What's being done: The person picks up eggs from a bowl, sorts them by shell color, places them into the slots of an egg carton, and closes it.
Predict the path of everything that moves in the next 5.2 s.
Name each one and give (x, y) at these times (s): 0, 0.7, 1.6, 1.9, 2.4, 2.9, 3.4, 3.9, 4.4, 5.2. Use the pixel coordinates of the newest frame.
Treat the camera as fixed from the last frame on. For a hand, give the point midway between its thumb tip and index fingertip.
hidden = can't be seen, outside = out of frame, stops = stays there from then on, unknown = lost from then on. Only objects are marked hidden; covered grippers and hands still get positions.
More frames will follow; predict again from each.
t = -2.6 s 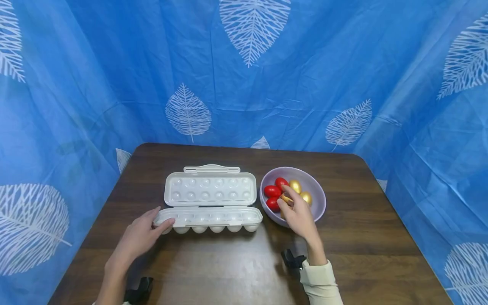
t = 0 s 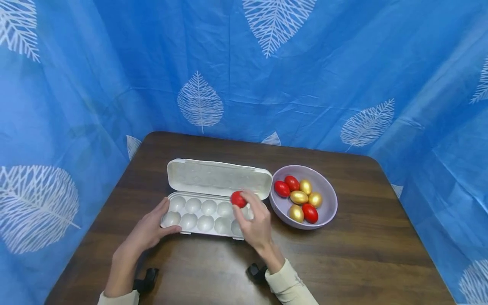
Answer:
red egg: (239, 199) (176, 204) stops
red egg: (281, 189) (281, 189) (281, 189) (281, 189) (281, 189) (278, 192) (278, 193) (281, 187) (288, 183) (205, 203)
right hand: (238, 201) (173, 204) (188, 207) (227, 204) (284, 184) (278, 189) (278, 191) (281, 185) (290, 182) (204, 203)

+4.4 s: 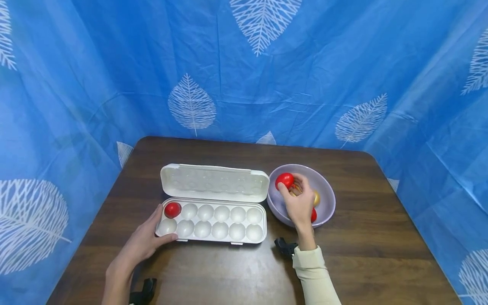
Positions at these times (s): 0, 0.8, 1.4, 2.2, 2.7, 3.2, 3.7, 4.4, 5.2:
red egg: (284, 181) (199, 205) (186, 209) stops
red egg: (286, 182) (286, 182) (286, 182) (286, 182) (286, 182) (286, 182) (285, 183) (279, 183) (275, 191)
right hand: (286, 180) (197, 205) (183, 210) (187, 207) (223, 209) (281, 181) (285, 178) (280, 182) (275, 191)

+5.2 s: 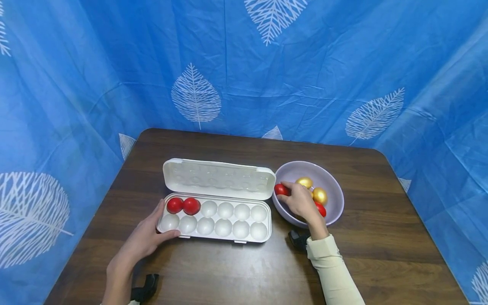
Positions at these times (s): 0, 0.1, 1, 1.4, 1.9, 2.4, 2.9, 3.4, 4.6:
red egg: (281, 190) (281, 190) (287, 180) (284, 187) (254, 198) (220, 203) (209, 205) stops
right hand: (281, 189) (281, 189) (287, 179) (283, 189) (254, 200) (219, 204) (206, 206) (205, 208) (232, 208)

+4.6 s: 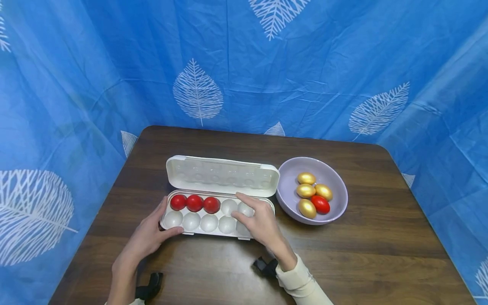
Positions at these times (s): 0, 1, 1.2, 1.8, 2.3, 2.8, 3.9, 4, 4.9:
red egg: (320, 204) (320, 204) (318, 202) (314, 200) (314, 200) (313, 199) (319, 193) (313, 194) (232, 205)
right hand: (235, 205) (321, 199) (320, 199) (317, 198) (314, 203) (313, 199) (319, 194) (315, 195) (230, 207)

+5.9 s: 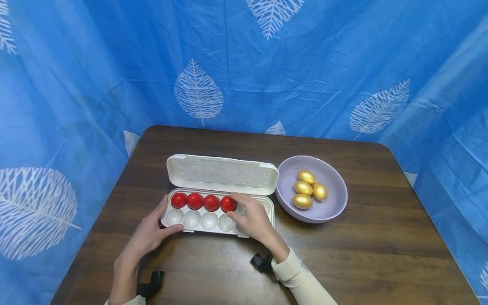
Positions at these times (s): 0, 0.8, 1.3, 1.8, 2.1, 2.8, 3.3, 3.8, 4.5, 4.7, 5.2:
gold egg: (302, 201) (302, 201) (303, 200) (298, 198) (295, 199) (294, 192) (298, 188) (240, 211) (186, 208) (178, 212) (176, 213)
right hand: (229, 205) (294, 199) (304, 199) (296, 198) (295, 200) (295, 193) (299, 191) (241, 212) (184, 209) (176, 212) (175, 212)

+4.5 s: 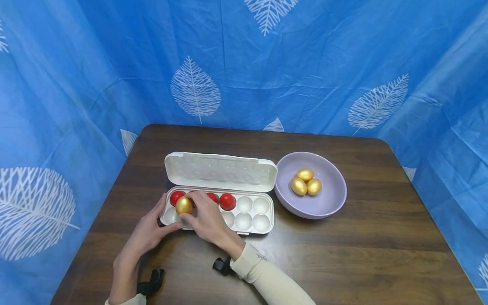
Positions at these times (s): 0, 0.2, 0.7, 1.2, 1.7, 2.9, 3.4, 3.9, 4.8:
gold egg: (184, 207) (176, 210) (174, 212) stops
right hand: (182, 208) (174, 211) (173, 211) (170, 212) (169, 214) (199, 214) (286, 195) (300, 184) (294, 183)

